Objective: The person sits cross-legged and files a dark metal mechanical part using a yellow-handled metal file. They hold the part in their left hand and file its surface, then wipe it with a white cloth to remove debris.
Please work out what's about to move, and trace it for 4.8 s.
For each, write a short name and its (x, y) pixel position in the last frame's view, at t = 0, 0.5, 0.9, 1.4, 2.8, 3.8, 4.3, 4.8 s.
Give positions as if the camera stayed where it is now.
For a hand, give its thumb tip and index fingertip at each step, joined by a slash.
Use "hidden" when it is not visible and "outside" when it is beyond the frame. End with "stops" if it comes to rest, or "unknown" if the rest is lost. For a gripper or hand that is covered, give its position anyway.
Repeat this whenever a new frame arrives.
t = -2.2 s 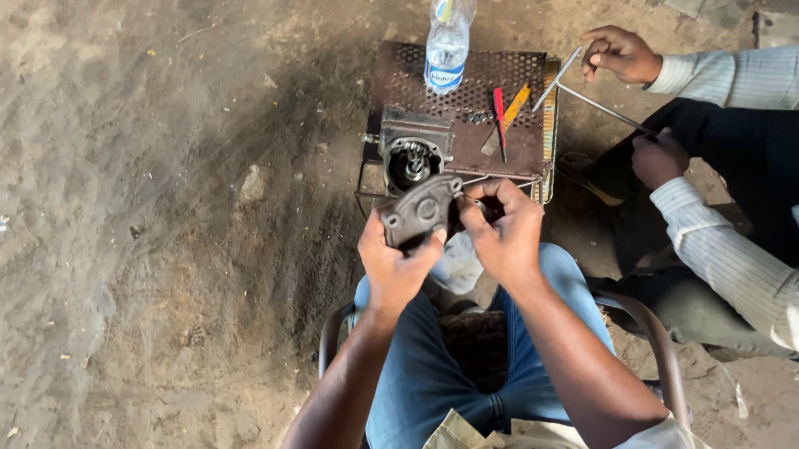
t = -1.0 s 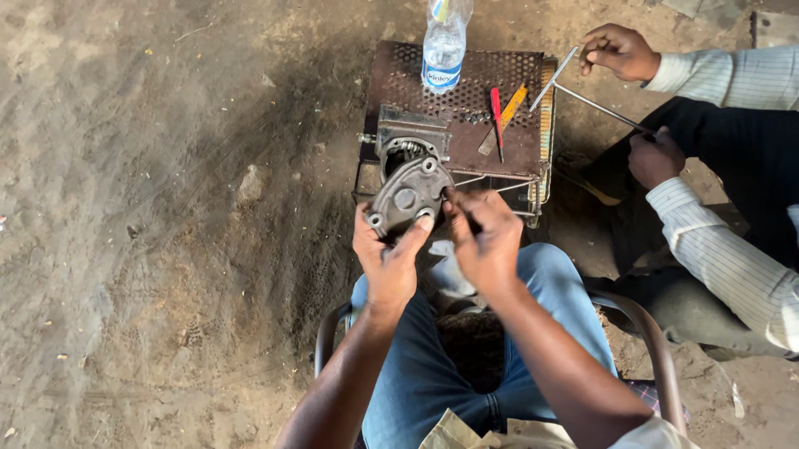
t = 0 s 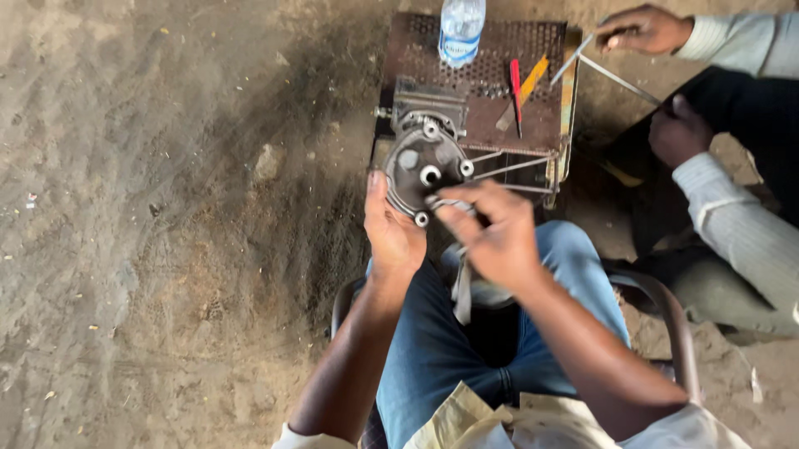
dark gray metal engine cover: (424, 172) (427, 179) (426, 175) (415, 175) stops
white cloth rag: (467, 268) (434, 246) (467, 217) (506, 182) (495, 182) stops
yellow flat saw blade (file): (523, 92) (523, 92) (523, 92) (523, 92) (523, 92) (517, 76) (520, 90) (538, 37)
red screwdriver: (517, 94) (517, 94) (517, 94) (517, 94) (517, 94) (506, 93) (503, 104) (503, 104)
left hand: (377, 179)/(402, 161) (374, 181)/(407, 170) (375, 178)/(402, 173) (362, 177)/(386, 160) (357, 174)/(390, 157) (363, 174)/(395, 160) (356, 177)/(390, 158) (353, 179)/(386, 159)
right hand: (447, 211)/(447, 196) (450, 238)/(424, 220) (436, 243)/(423, 232) (542, 101)/(543, 82) (503, 142)/(509, 137) (501, 115)/(515, 119) (513, 121)/(521, 121) (515, 113)/(523, 100)

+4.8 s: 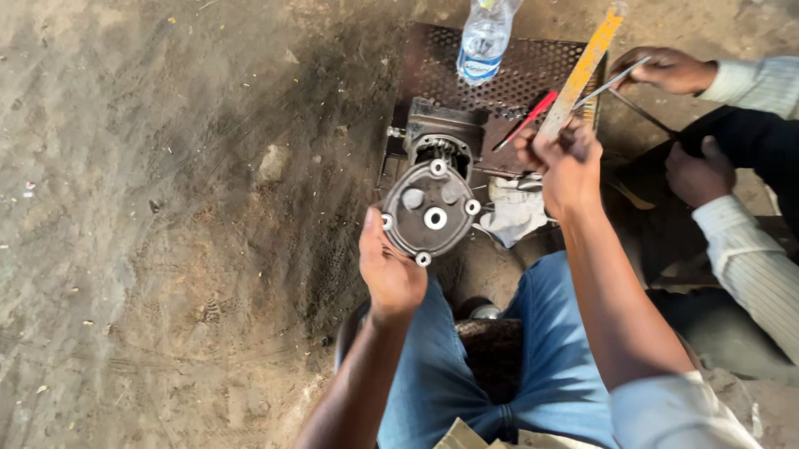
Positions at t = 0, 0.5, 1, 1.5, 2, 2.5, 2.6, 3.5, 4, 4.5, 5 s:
dark gray metal engine cover: (429, 212) (450, 214) (449, 225) (449, 230) (457, 234) (465, 238) (464, 237) (463, 237) (463, 238) (459, 237) (450, 235)
yellow flat saw blade (file): (579, 77) (611, 169) (600, 163) (623, 179) (631, 171) (673, 177) (662, 194) (656, 178) (663, 175) (540, 205) (505, 219)
left hand: (366, 214)/(402, 195) (407, 210)/(424, 190) (454, 239)/(432, 212) (452, 241)/(428, 215) (461, 247)/(438, 222) (470, 251)/(447, 227) (471, 250)/(447, 227) (468, 251)/(444, 224) (467, 250)/(443, 223) (462, 245)/(439, 222) (452, 243)/(430, 221)
right hand: (541, 139)/(551, 126) (529, 222)/(533, 222) (535, 204)/(525, 214) (548, 225)/(544, 226) (532, 245)/(533, 227) (554, 243)/(554, 223) (558, 238)/(555, 224) (558, 227)/(562, 210) (579, 202)/(567, 202) (520, 234)/(514, 230) (521, 237)/(524, 216)

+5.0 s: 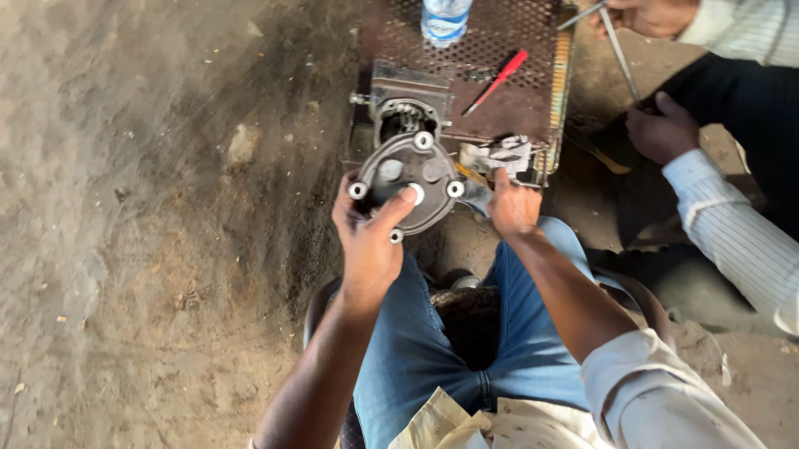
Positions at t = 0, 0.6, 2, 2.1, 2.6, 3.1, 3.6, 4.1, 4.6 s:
dark gray metal engine cover: (407, 186) (409, 182) (412, 186) (415, 187) (420, 188) (433, 191) (430, 190) (419, 184) (411, 181)
white cloth rag: (494, 166) (489, 141) (489, 122) stops
yellow flat saw blade (file): (476, 176) (499, 67) (569, 75) (553, 87) (541, 101) (573, 93) (586, 106) (546, 99) (549, 108)
left hand: (409, 194)/(386, 173) (414, 193)/(391, 170) (424, 196)/(399, 174) (427, 197)/(402, 176) (430, 197)/(407, 172) (403, 192)/(405, 178) (395, 189)/(402, 172) (424, 198)/(403, 172) (413, 196)/(389, 174)
right hand: (498, 197)/(501, 175) (503, 112)/(511, 108) (543, 109)/(524, 111) (534, 122)/(519, 119) (508, 155)/(498, 128) (506, 170)/(517, 155) (510, 167)/(515, 158) (501, 170)/(506, 159) (491, 189)/(492, 181)

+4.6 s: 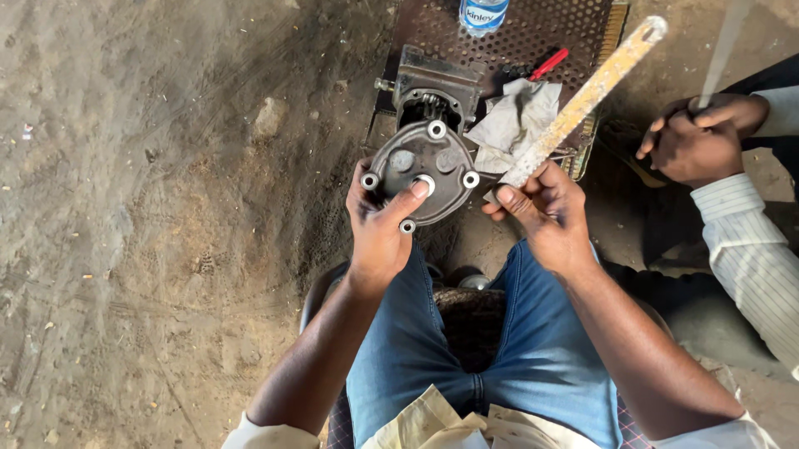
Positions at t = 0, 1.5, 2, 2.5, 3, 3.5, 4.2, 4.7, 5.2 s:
dark gray metal engine cover: (421, 175) (437, 182) (438, 187) (447, 196) (459, 205) (448, 190) (459, 197) (462, 202) (461, 204)
yellow flat saw blade (file): (577, 110) (601, 129) (617, 124) (610, 133) (604, 142) (598, 186) (611, 163) (596, 162) (573, 171)
left hand: (422, 190)/(400, 164) (438, 200)/(415, 166) (437, 208)/(417, 168) (442, 216)/(428, 169) (448, 219)/(440, 170) (445, 211)/(428, 168) (471, 222)/(446, 180) stops
right hand: (505, 190)/(507, 181) (515, 182)/(527, 174) (521, 179)/(533, 168) (515, 178)/(528, 172) (520, 174)/(533, 173) (506, 185)/(514, 172) (525, 185)/(539, 172) (523, 186)/(528, 161) (496, 200)/(499, 165)

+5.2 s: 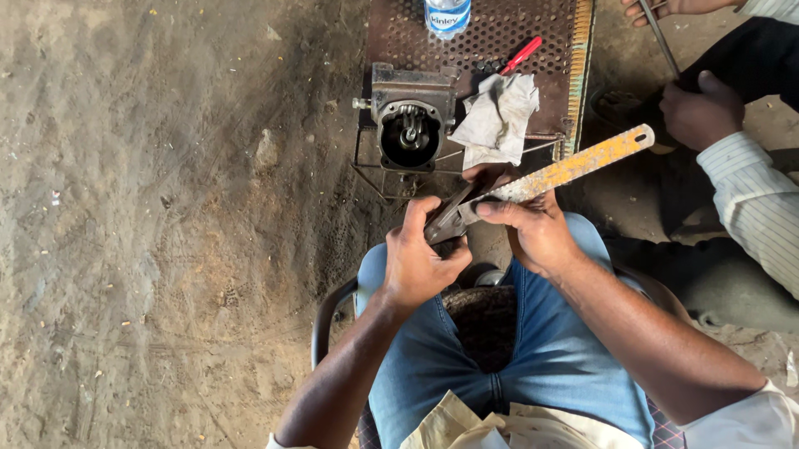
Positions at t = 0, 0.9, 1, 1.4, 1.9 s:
right hand: (484, 212)/(482, 176) (483, 215)/(490, 201) (484, 215)/(488, 197) (490, 216)/(479, 183) (493, 210)/(488, 181)

